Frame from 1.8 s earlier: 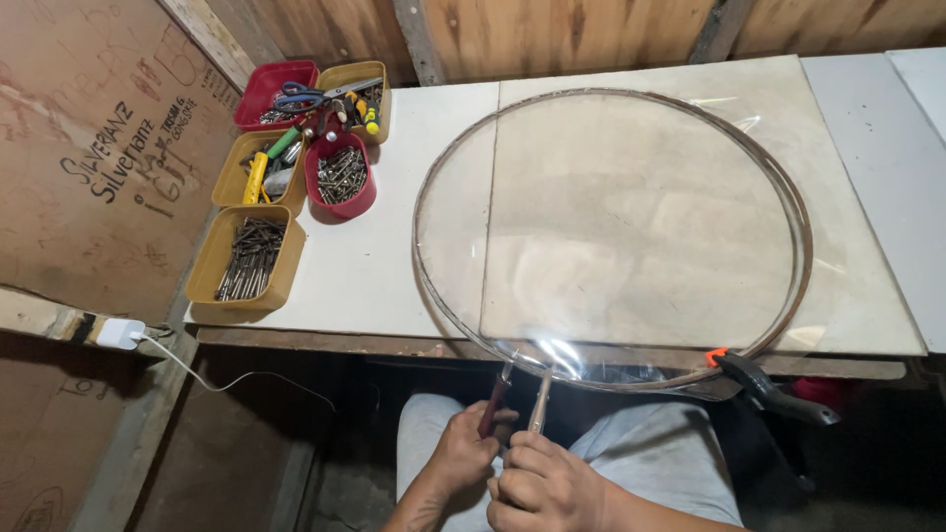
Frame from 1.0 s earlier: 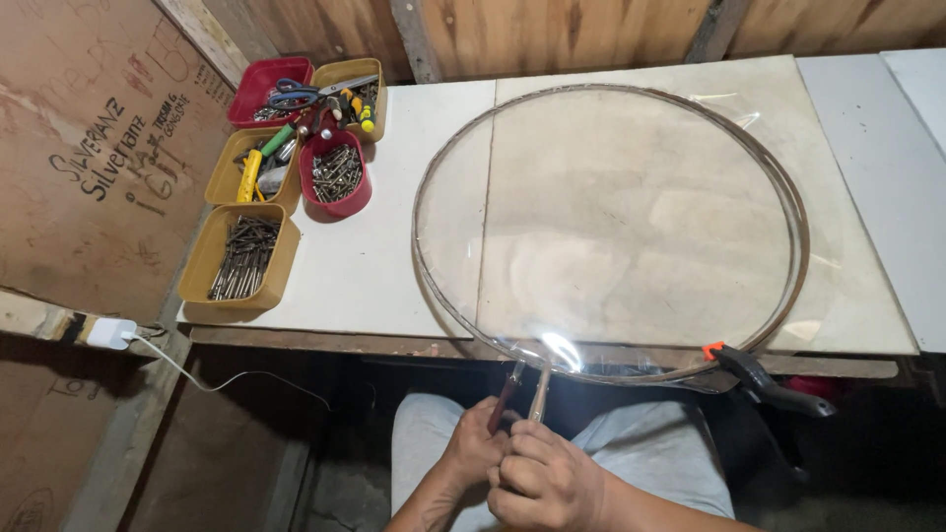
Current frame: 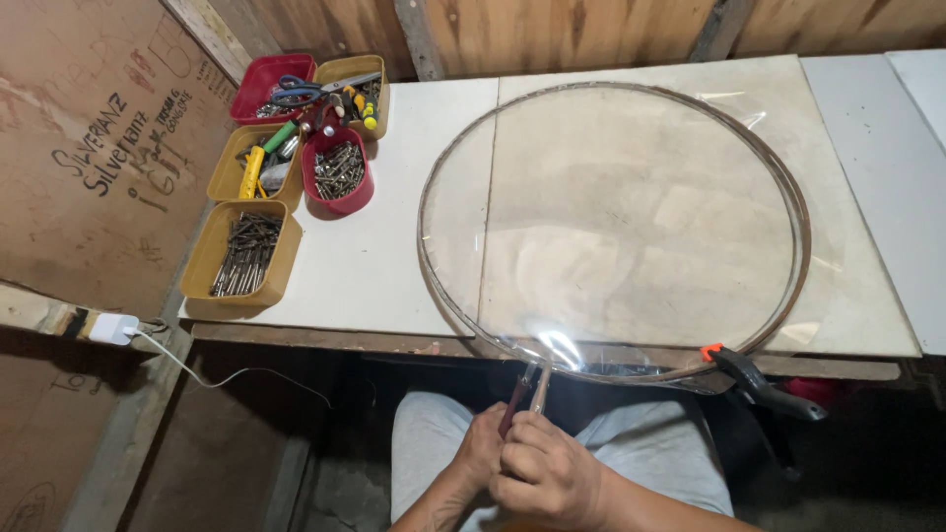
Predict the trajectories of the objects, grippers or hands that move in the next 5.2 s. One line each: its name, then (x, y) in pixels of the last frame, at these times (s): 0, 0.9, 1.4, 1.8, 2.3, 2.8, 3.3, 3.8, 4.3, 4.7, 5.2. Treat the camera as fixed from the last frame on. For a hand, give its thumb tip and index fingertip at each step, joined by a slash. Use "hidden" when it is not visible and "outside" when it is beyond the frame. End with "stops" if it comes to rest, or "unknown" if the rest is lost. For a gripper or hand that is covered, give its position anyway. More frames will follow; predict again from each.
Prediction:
red-handled pliers: (517, 400) (475, 385) (478, 383) (476, 384) (476, 388) (475, 387) (484, 389) (484, 390) (492, 392) (490, 390) (501, 394)
silver locking pliers: (540, 400) (554, 407) (557, 410) (558, 411) (551, 411) stops
left hand: (529, 435)/(515, 433) (463, 433)/(475, 429) (470, 423)/(482, 424) (474, 420)/(470, 428) (468, 439)/(498, 435) (468, 425)/(471, 429) (482, 431)/(495, 437) (471, 436)/(492, 435) (498, 429)/(482, 439) (481, 434)/(482, 436) (494, 442)/(502, 448)
right hand: (495, 472)/(502, 479) (507, 471)/(528, 487) (512, 473)/(532, 492) (510, 478)/(532, 494) (503, 490)/(523, 494) (505, 482)/(520, 490) stops

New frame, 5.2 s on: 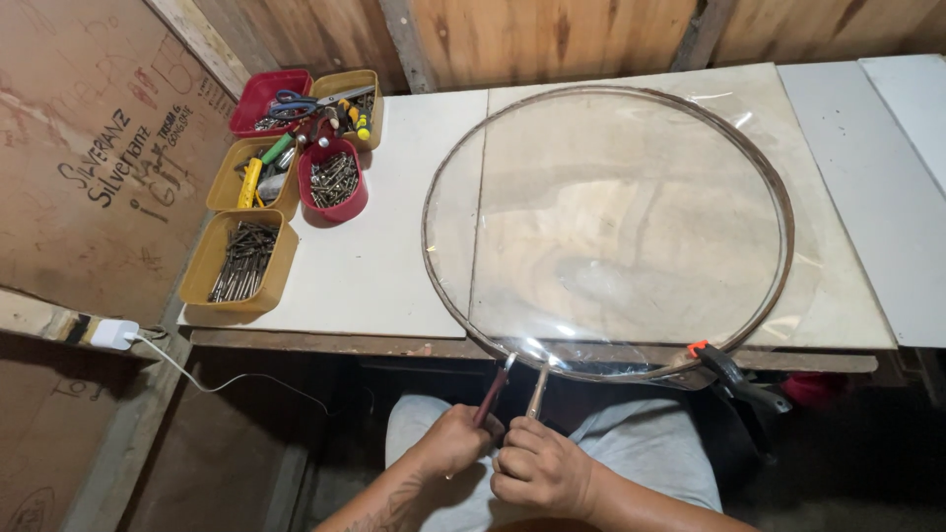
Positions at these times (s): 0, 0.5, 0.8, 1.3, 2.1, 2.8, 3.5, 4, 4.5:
red-handled pliers: (492, 395) (494, 395) (500, 397) (503, 398) (502, 396) (469, 384) (467, 382) (467, 380) (467, 388)
left hand: (486, 442)/(493, 447) (484, 444)/(488, 446) (488, 445)/(498, 448) (492, 446)/(496, 449) (489, 444)/(506, 443) (458, 430)/(475, 428) (454, 427)/(462, 429) (460, 421)/(456, 423) (469, 431)/(488, 413)
right hand: (490, 469)/(505, 480) (491, 470)/(505, 479) (491, 467)/(502, 475) (492, 463)/(503, 476) (494, 468)/(506, 479) (496, 467)/(510, 480) (495, 467)/(511, 480) (495, 471)/(509, 482) (502, 485)/(516, 490)

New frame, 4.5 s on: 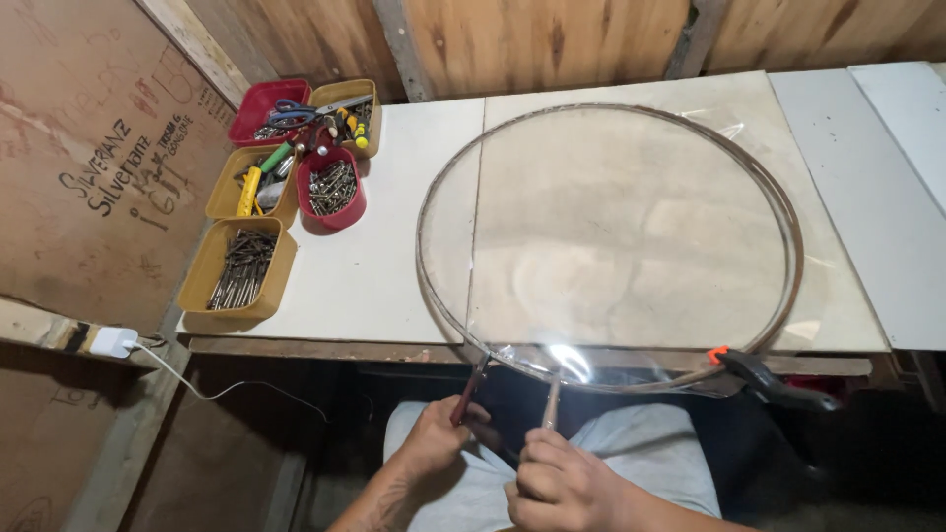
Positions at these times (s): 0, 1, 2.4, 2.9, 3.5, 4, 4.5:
metal hoop with clear plastic film: (606, 247) (616, 231) (609, 234) (605, 231) (604, 226) stops
red-handled pliers: (467, 395) (435, 375) (393, 298) stops
silver locking pliers: (550, 415) (545, 387) (539, 386) (527, 392) (496, 415) (391, 369) (533, 418)
left hand: (469, 438)/(488, 419) (436, 420)/(450, 415) (522, 384)/(529, 401) (539, 395)/(537, 406) (470, 427)/(518, 421) (401, 400)/(405, 344) (533, 479)/(539, 404)
right hand: (503, 491)/(516, 496) (497, 446)/(517, 458) (501, 465)/(476, 458) (614, 381)/(621, 382) (634, 339)/(637, 338) (585, 362)/(590, 360) (573, 350)/(591, 352)

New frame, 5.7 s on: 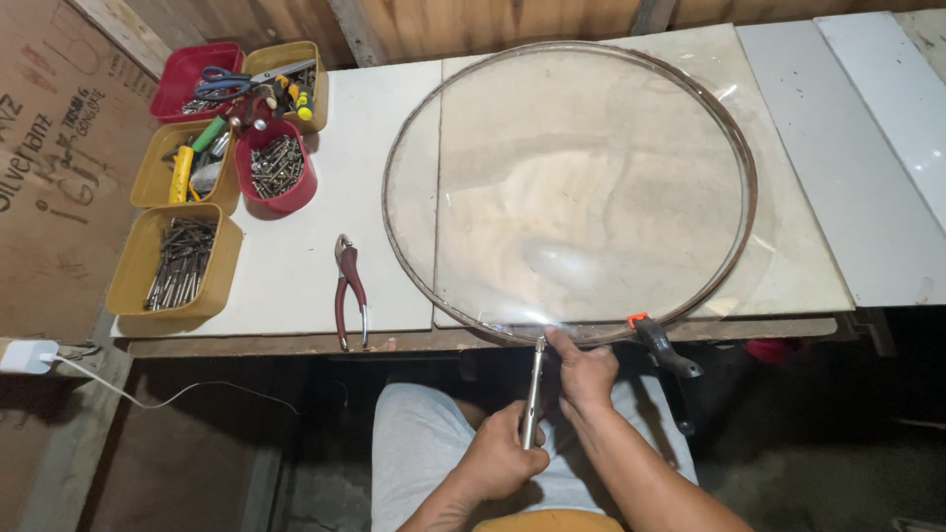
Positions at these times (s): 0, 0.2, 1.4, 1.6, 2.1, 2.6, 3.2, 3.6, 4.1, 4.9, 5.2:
silver locking pliers: (534, 393) (535, 391) (528, 396) (519, 401) (504, 402) (523, 402) (529, 398) stops
left hand: (537, 453)/(537, 439) (538, 449)/(535, 440) (526, 455)/(533, 409) (518, 463)/(528, 438) (503, 469)/(515, 441) (521, 462)/(528, 445) (531, 458)/(532, 444) (532, 448)/(527, 447) (534, 447)/(527, 443) (524, 450)/(522, 447) (528, 449)/(518, 445)
right hand: (547, 328)/(565, 334) (548, 327)/(569, 341) (550, 332)/(574, 368) (548, 334)/(546, 361) (528, 337)/(540, 351) (542, 326)/(559, 357) (545, 324)/(556, 362) (545, 325)/(558, 359) (542, 334)/(554, 371) (541, 335)/(550, 373) (540, 336)/(563, 370)

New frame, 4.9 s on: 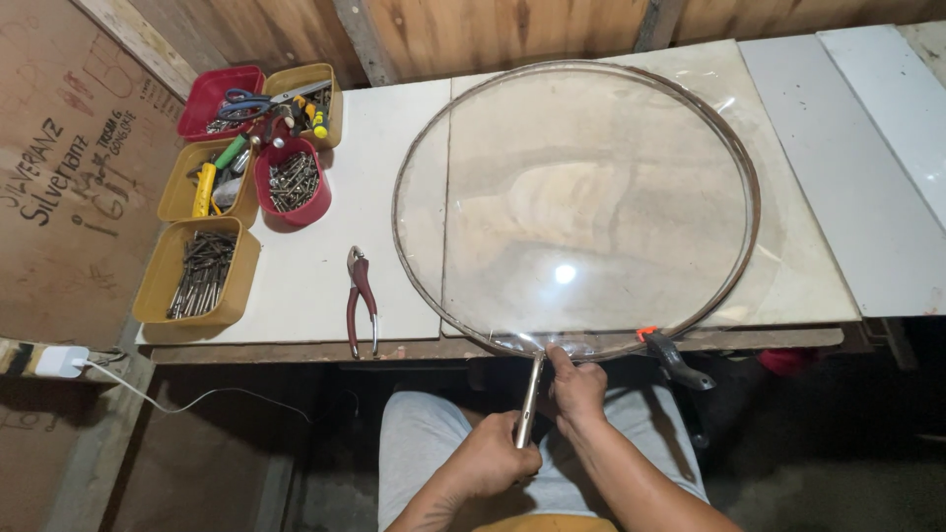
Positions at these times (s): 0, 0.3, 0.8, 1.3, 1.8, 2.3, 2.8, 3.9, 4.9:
metal hoop with clear plastic film: (575, 210) (573, 210) (576, 210) (572, 215) (553, 223) (543, 227) (550, 232) (567, 240) (570, 242)
red-handled pliers: (361, 296) (361, 296) (361, 296) (361, 296) (358, 291) (381, 317) (452, 400) (452, 399) (461, 400)
silver locking pliers: (529, 400) (532, 400) (534, 399) (532, 399) (517, 393) (515, 391) (511, 402) (512, 416) (501, 415)
left hand: (530, 456)/(528, 453) (533, 455)/(524, 451) (537, 453)/(532, 449) (529, 435)/(521, 444) (395, 315)/(358, 297) (383, 329)/(381, 345) (451, 451)/(476, 411) (476, 415)/(463, 412) (464, 429)/(486, 401)
right hand: (548, 343)/(556, 380) (547, 344)/(569, 378) (549, 342)/(556, 390) (514, 493)/(493, 470) (486, 468)/(497, 478) (479, 470)/(498, 485) (471, 500)/(482, 495) (458, 506)/(484, 507) (451, 500)/(460, 508)

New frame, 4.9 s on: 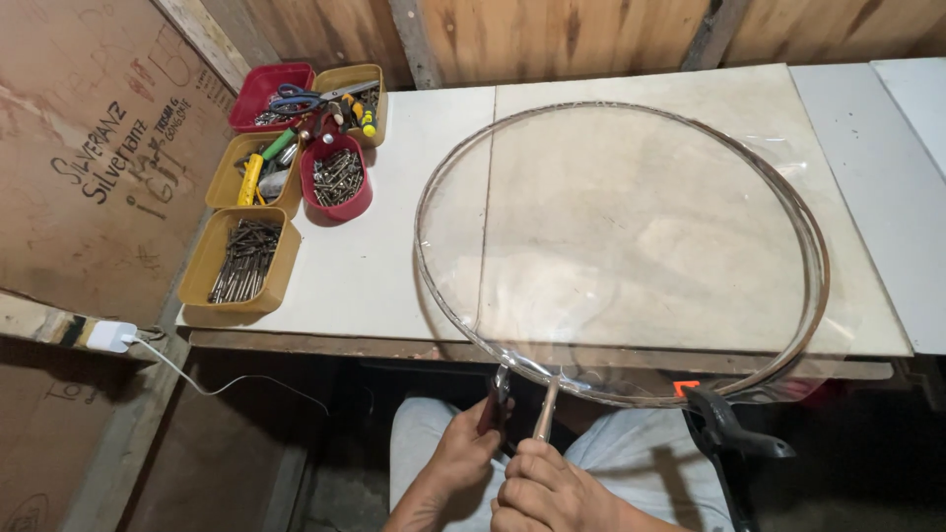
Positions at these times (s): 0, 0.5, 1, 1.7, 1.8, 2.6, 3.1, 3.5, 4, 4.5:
red-handled pliers: (494, 403) (491, 400) (497, 399) (501, 402) (502, 404) (512, 407) (512, 404) (528, 408) stops
left hand: (494, 433)/(516, 406) (494, 429)/(501, 424) (500, 426)/(522, 398) (499, 429)/(521, 400) (500, 427)/(518, 409) (504, 435)/(528, 419) (508, 433)/(517, 428) (536, 418)/(543, 396) (535, 428)/(539, 424) (543, 437)/(528, 434)

